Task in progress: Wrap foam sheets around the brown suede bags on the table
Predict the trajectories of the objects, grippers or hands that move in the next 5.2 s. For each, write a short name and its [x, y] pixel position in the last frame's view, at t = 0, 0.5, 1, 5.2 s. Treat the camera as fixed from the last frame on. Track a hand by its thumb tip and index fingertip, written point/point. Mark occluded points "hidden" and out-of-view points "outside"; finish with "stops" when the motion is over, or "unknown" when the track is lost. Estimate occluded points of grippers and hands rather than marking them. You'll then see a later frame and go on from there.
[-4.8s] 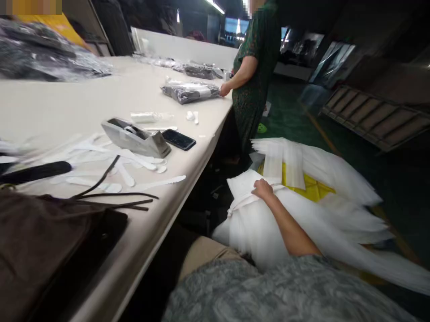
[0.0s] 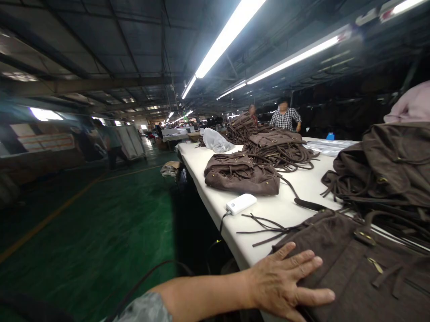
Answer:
left hand: outside/[332, 295] outside/[319, 269] [282, 279]/[332, 295] unknown

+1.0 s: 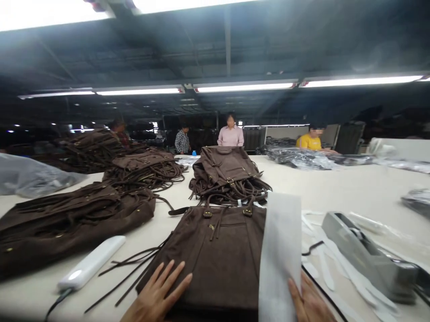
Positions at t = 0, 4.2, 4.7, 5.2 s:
brown suede bag: [222, 259] hidden [227, 287] [224, 259]
white foam sheet: [281, 258] hidden outside [203, 314]

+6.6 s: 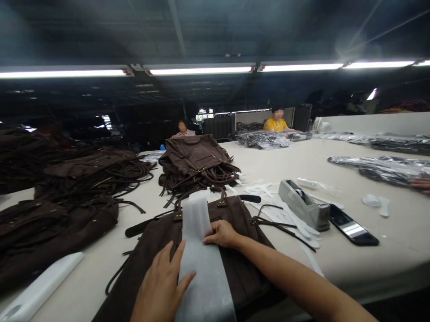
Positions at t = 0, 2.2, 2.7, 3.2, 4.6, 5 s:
white foam sheet: [203, 264] hidden [194, 235] [202, 260] [214, 262] [204, 264]

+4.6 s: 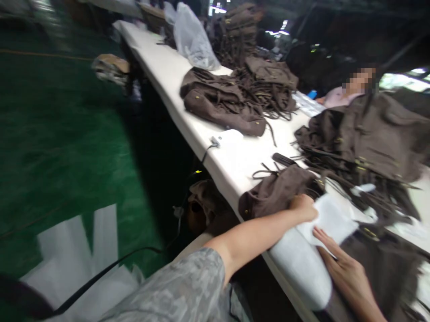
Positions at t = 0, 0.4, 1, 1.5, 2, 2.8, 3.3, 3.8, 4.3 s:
white foam sheet: [314, 246] [308, 237] [305, 241] [314, 238] [323, 234] [324, 233] [304, 238] stops
left hand: [315, 213]/[317, 210] [316, 213]/[320, 205] [323, 239]/[331, 231] unknown
right hand: [317, 248]/[311, 231] [315, 245]/[310, 227] [312, 253]/[312, 243] outside outside outside outside [340, 256]/[335, 265] [316, 254]/[324, 259]

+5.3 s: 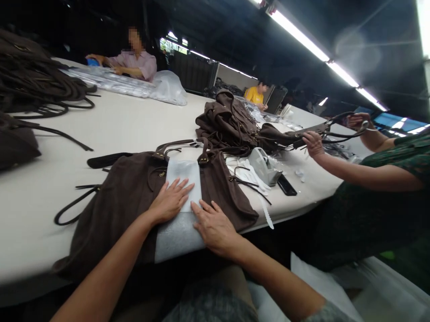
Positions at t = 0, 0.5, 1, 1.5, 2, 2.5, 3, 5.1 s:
white foam sheet: [180, 210] [180, 196] [180, 184] [180, 186] [178, 210] [183, 207] [185, 205] [181, 191]
right hand: [194, 223]/[191, 202] [266, 188]/[258, 182] [272, 164]/[275, 168] [284, 170]/[286, 176] [280, 180]/[278, 185] [182, 204]/[183, 207] [179, 207]/[185, 203] [282, 183]/[284, 188]

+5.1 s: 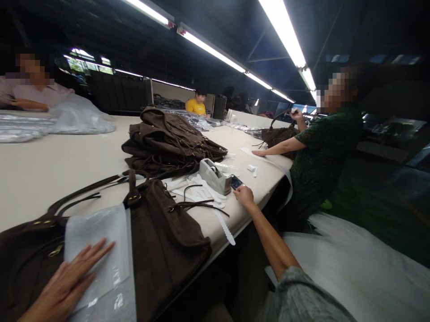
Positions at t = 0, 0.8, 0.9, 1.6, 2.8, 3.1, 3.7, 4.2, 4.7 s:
brown suede bag: [107, 255] [107, 255] [107, 255] [107, 255] [59, 290] [80, 253] [86, 293] outside [41, 286]
white foam sheet: [99, 264] [97, 293] [98, 291] [97, 302] hidden hidden [70, 311] outside [26, 288]
left hand: [90, 272]/[104, 249] [72, 292]/[102, 252] [71, 294]/[102, 252] [67, 299]/[102, 257] unknown
right hand: [234, 192]/[236, 197] [77, 298]/[68, 303] [77, 299]/[74, 297] outside [198, 239]/[205, 232] [197, 240]/[204, 250] [180, 242]/[181, 245] unknown

